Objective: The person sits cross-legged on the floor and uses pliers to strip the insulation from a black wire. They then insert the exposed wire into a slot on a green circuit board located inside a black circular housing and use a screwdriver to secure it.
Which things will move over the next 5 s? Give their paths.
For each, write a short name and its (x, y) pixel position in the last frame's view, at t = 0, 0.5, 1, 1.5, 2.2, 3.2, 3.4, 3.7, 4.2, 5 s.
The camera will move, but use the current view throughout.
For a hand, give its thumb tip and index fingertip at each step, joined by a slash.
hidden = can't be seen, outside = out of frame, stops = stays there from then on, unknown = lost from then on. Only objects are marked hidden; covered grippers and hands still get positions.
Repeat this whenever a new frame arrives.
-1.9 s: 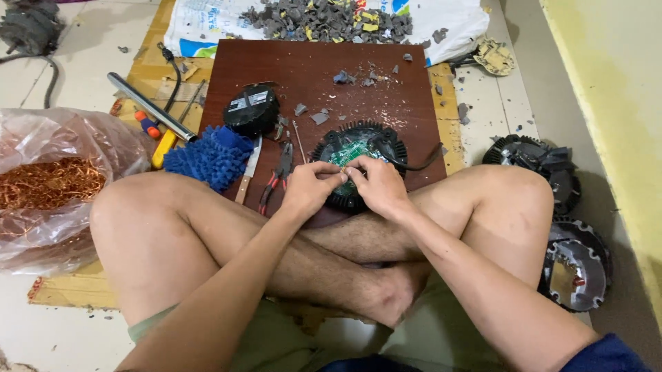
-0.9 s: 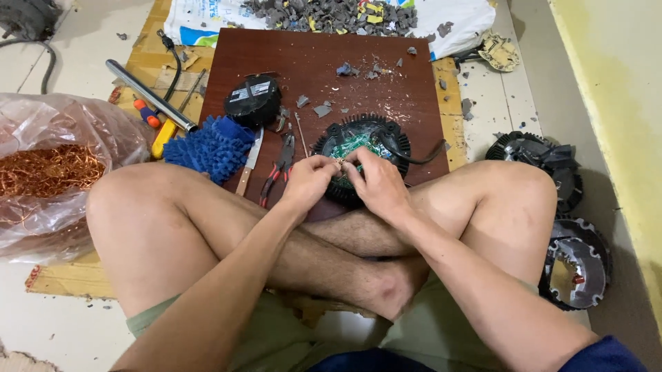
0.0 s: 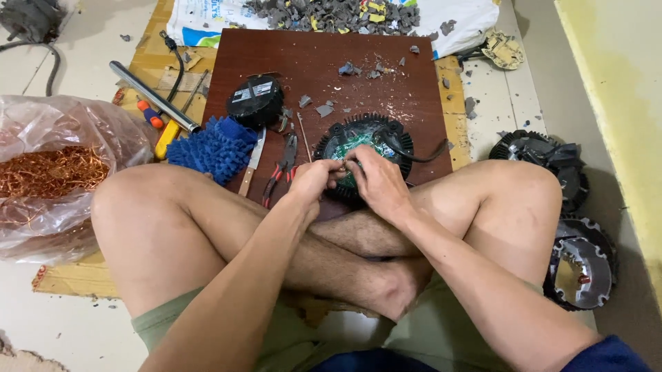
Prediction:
thin copper wire with black insulation: (344, 164) (359, 155) (357, 154) (353, 151) (353, 157) (354, 160) (350, 163) (339, 163) (341, 164) (363, 160)
left hand: (342, 163)/(344, 171) (356, 150)/(361, 163) (349, 153)/(351, 157) (344, 151)/(347, 144) (345, 153)/(347, 155) (344, 164)/(346, 171) (343, 161)/(342, 167) (322, 152)/(322, 156) (322, 162)/(321, 169) (349, 164)/(350, 156)
right hand: (346, 163)/(346, 161) (364, 150)/(362, 149) (365, 152)/(363, 151) (360, 154)/(358, 156) (360, 153)/(355, 167) (363, 150)/(356, 159) (357, 155)/(356, 164) (349, 171)/(352, 175) (355, 165)/(359, 168) (368, 161)/(366, 174)

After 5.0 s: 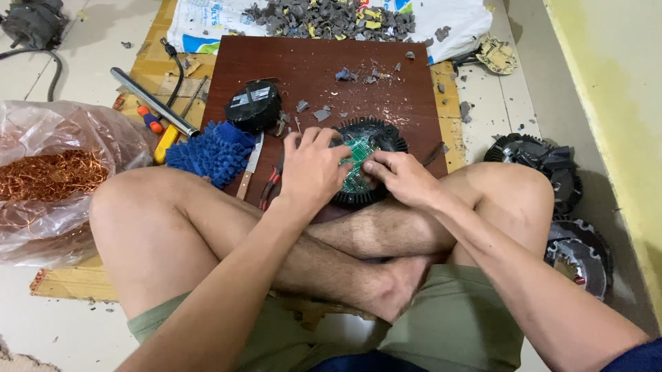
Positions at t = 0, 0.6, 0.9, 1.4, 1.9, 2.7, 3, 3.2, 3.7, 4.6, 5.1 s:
thin copper wire with black insulation: (359, 163) (363, 161) (367, 164) (363, 157) (368, 161) (369, 168) (365, 167) (361, 164) (370, 163) (374, 182) (366, 158)
left hand: (346, 167)/(347, 159) (351, 165)/(350, 162) (366, 172)/(364, 178) (342, 157)/(343, 162) (365, 154)/(367, 167) (357, 174)/(360, 187) (349, 177)/(350, 188) (343, 169)/(341, 174) (353, 171)/(351, 182) (378, 154)/(376, 160) (356, 157)/(359, 157)
right hand: (364, 164)/(362, 177) (369, 157)/(366, 170) (372, 151)/(371, 163) (372, 152)/(370, 161) (377, 151)/(372, 160) (384, 144)/(377, 150) (380, 148)/(374, 150) (377, 149)/(375, 149) (382, 141)/(379, 143) (376, 142)/(369, 138) (368, 145)/(362, 156)

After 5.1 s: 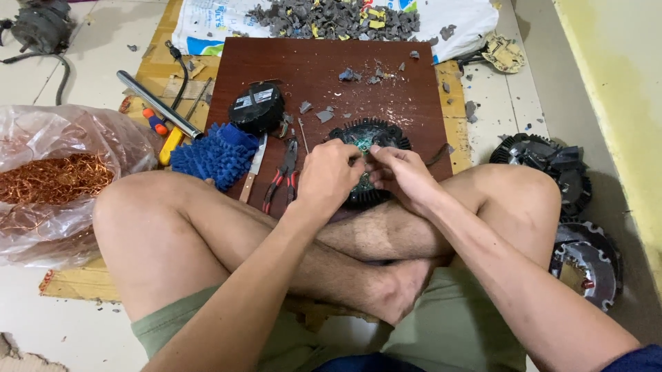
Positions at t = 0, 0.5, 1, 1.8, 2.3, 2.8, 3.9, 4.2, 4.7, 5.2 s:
thin copper wire with black insulation: (367, 160) (368, 160) (367, 155) (365, 158) (366, 161) (358, 162) (369, 186) (362, 188) (334, 143) (339, 152)
left hand: (357, 160)/(360, 160) (357, 169)/(355, 171) (357, 162)/(360, 162) (357, 156)/(360, 152) (357, 162)/(363, 162) (354, 156)/(357, 153) (373, 153)/(373, 152) (361, 151)/(365, 155) (307, 126)/(306, 126) (307, 155)/(308, 159)
right hand: (369, 147)/(364, 158) (368, 155)/(368, 164) (373, 151)/(370, 153) (374, 151)/(368, 159) (374, 154)/(371, 161) (365, 160)/(362, 166) (554, 117)/(545, 115) (574, 157)/(573, 137) (369, 149)/(362, 151) (366, 151)/(364, 151)

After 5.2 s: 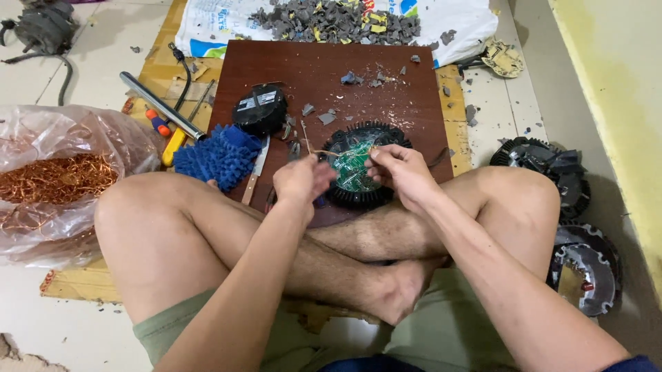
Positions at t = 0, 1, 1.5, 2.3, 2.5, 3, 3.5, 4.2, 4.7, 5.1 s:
thin copper wire with black insulation: (343, 153) (368, 160) (370, 164) (367, 160) (365, 163) (341, 174) (365, 161) (356, 158) (345, 119) (365, 169)
left hand: (312, 156)/(312, 160) (368, 159)/(364, 160) (363, 169)/(361, 171) (360, 160)/(354, 165) (358, 166)/(352, 168) (351, 159)/(352, 167) (352, 160)/(356, 160) (345, 150)/(354, 151) (353, 168)/(370, 153) (356, 173)/(351, 175)
right hand: (371, 152)/(368, 152) (368, 161)/(363, 168) (375, 164)/(374, 168) (372, 160)/(374, 167) (370, 160)/(371, 167) (364, 166)/(362, 175) (372, 164)/(369, 170) (366, 166)/(366, 169) (368, 167)/(366, 174) (369, 170)/(367, 176)

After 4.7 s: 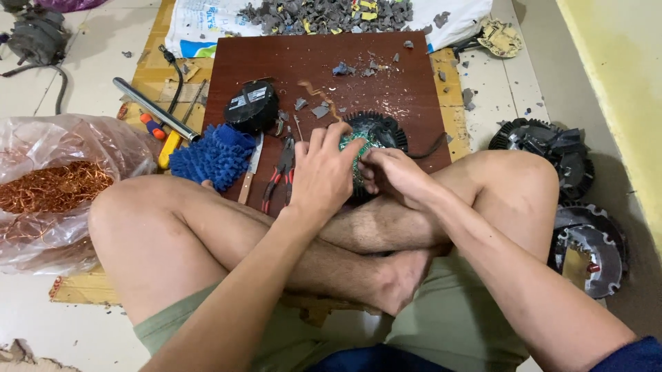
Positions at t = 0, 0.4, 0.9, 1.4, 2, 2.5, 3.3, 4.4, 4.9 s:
thin copper wire with black insulation: (333, 112) (357, 161) (346, 159) (366, 159) (367, 164) (346, 149) (337, 135) (344, 206) (350, 208)
left hand: (344, 161)/(360, 145) (349, 166)/(343, 169) (343, 146)/(344, 157) (359, 166)/(366, 171) (356, 176)/(360, 181) (321, 143)/(314, 148) (322, 125)/(320, 128) (343, 149)/(348, 149) (352, 156)/(359, 158)
right hand: (361, 159)/(359, 166) (361, 162)/(360, 168) (351, 166)/(351, 166) (369, 148)/(367, 151) (376, 142)/(370, 146) (365, 155)/(360, 157) (363, 155)/(360, 159) (360, 157)/(369, 150) (364, 157)/(367, 150)

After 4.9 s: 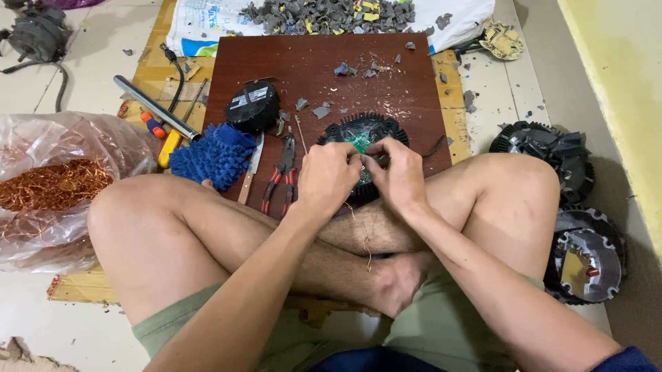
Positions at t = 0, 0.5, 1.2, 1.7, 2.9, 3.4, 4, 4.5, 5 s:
thin copper wire with black insulation: (350, 208) (351, 210) (342, 216) (336, 180) (375, 167) (449, 120) (546, 150) (538, 146) (538, 146)
blue-handled screwdriver: (301, 136) (301, 136) (301, 136) (301, 136) (301, 136) (301, 136) (301, 136) (304, 156) (301, 156)
left hand: (353, 156)/(360, 158) (358, 158)/(362, 159) (331, 161)/(335, 160) (320, 131)/(324, 131) (375, 177)/(381, 179) (303, 160)/(307, 156) (320, 167)/(317, 193) (317, 196)/(301, 184) (311, 192)/(310, 177)
right hand: (365, 157)/(367, 151) (371, 152)/(369, 149) (389, 132)/(388, 137) (597, 112)/(553, 107) (376, 137)/(381, 145) (454, 97)/(451, 105) (607, 162)/(592, 164) (435, 93)/(441, 97) (384, 135)/(408, 130)

